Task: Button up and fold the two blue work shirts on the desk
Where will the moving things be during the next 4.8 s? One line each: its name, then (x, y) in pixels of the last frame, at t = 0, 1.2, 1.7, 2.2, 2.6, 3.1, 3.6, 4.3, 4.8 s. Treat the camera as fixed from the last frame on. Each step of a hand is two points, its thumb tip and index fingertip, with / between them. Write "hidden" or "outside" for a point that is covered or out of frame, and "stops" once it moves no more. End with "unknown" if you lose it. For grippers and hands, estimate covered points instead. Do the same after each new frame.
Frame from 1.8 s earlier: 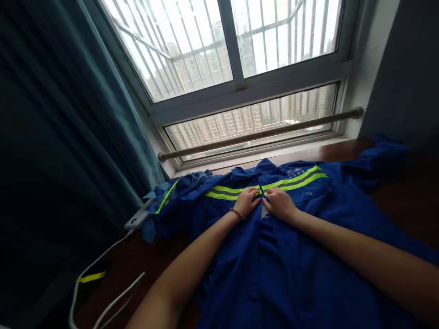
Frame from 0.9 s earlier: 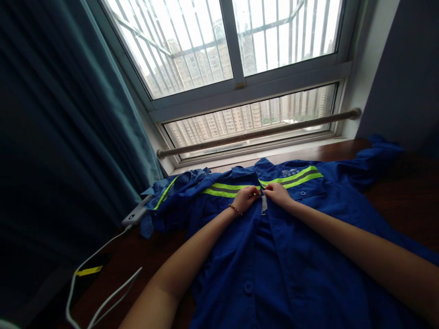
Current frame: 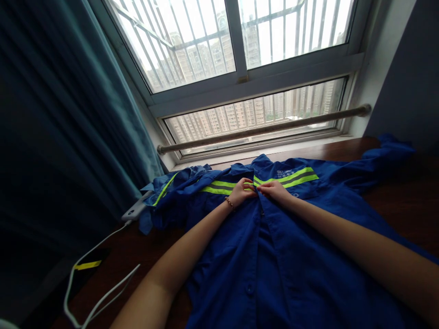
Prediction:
left hand: (259, 194)/(253, 184) (256, 194)/(256, 187) (257, 190)/(258, 190) (256, 188)/(254, 191) (257, 193)/(254, 193) (254, 190)/(255, 187) (253, 190)/(256, 189) (255, 193)/(255, 187) (261, 199)/(258, 186)
right hand: (257, 188)/(256, 191) (259, 188)/(258, 188) (259, 188)/(258, 187) (261, 189)/(260, 189) (262, 192)/(260, 192) (261, 190)/(259, 193) (262, 191)/(260, 192) (261, 192)/(260, 189) (270, 202)/(268, 199)

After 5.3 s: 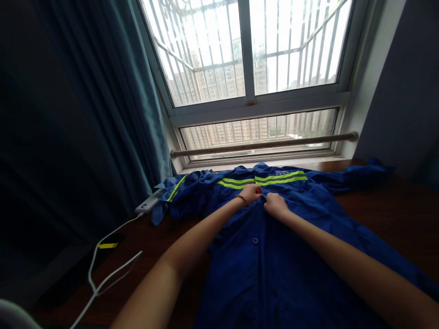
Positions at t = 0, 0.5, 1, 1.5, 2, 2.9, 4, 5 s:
left hand: (260, 197)/(261, 196) (262, 212)/(261, 208) (263, 210)/(262, 209) (264, 206)/(263, 203) (264, 207)/(262, 203) (261, 208)/(262, 206) (262, 209)/(268, 202) (262, 203)/(259, 205)

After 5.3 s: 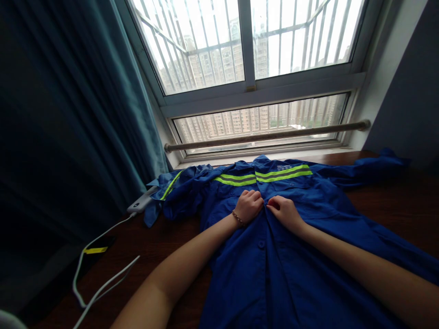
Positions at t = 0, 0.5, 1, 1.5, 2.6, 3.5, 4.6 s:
dark blue work shirt with reflective stripes: (277, 228) (277, 228) (276, 228) (280, 223) (280, 218) stops
left hand: (264, 202)/(260, 205) (264, 205)/(262, 204) (263, 213)/(264, 205) (264, 202)/(264, 192) (267, 209)/(268, 205) (261, 213)/(258, 211) (263, 209)/(264, 207)
right hand: (269, 206)/(269, 207) (269, 205)/(267, 207) (265, 213)/(267, 211) (270, 205)/(271, 199) (273, 195)/(272, 194) (270, 197)/(272, 196) (279, 207)/(281, 205)

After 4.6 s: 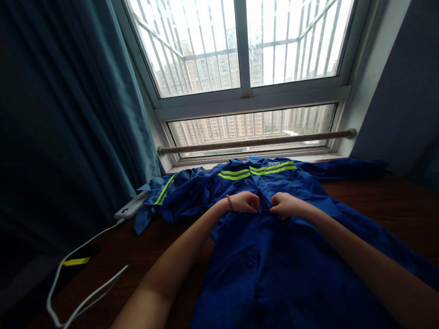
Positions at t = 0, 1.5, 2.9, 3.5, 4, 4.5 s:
left hand: (258, 215)/(259, 212) (266, 202)/(264, 199) (267, 205)/(266, 198) (265, 200)/(262, 199) (263, 196)/(260, 197) (263, 197)/(264, 196)
right hand: (273, 212)/(275, 211) (266, 195)/(269, 195) (265, 198)/(268, 194) (266, 196)/(269, 192) (267, 196)/(269, 192) (268, 195)/(265, 192)

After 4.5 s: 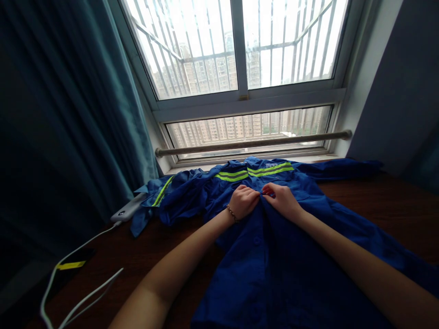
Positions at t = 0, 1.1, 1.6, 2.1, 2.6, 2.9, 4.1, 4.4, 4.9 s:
left hand: (260, 198)/(261, 197) (240, 192)/(240, 191) (254, 229)/(253, 223) (255, 223)/(254, 217) (264, 213)/(258, 208) (263, 216)/(257, 210) (263, 210)/(267, 203) (265, 207)/(263, 204) (267, 208)/(265, 204)
right hand: (264, 196)/(262, 193) (274, 201)/(274, 201) (270, 214)/(272, 210) (280, 219)/(278, 218) (279, 226)/(282, 221) (294, 230)/(291, 225) (276, 188)/(276, 187) (272, 190)/(272, 189) (270, 196)/(268, 195)

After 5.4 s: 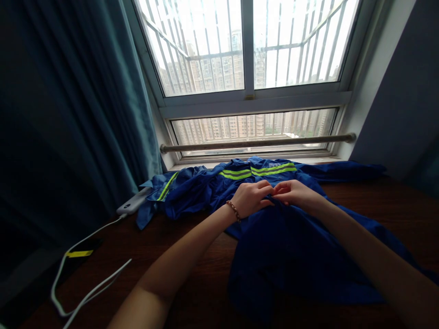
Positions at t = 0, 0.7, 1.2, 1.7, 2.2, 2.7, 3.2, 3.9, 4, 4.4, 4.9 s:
left hand: (276, 203)/(274, 195) (261, 187)/(261, 188) (257, 182)/(260, 184) (258, 183)/(255, 186) (257, 179)/(254, 176) (251, 180)/(255, 177) (252, 185)/(256, 177) (271, 219)/(269, 216) (273, 212)/(269, 210) (269, 198)/(265, 195) (268, 198)/(263, 197)
right hand: (272, 199)/(273, 197) (271, 201)/(268, 189) (272, 198)/(275, 203) (273, 196)/(275, 194) (271, 191)/(269, 176) (274, 180)/(274, 183) (273, 185)/(277, 186) (277, 194)/(281, 194) (277, 194)/(280, 194) (272, 196)/(274, 195) (271, 192)/(271, 196)

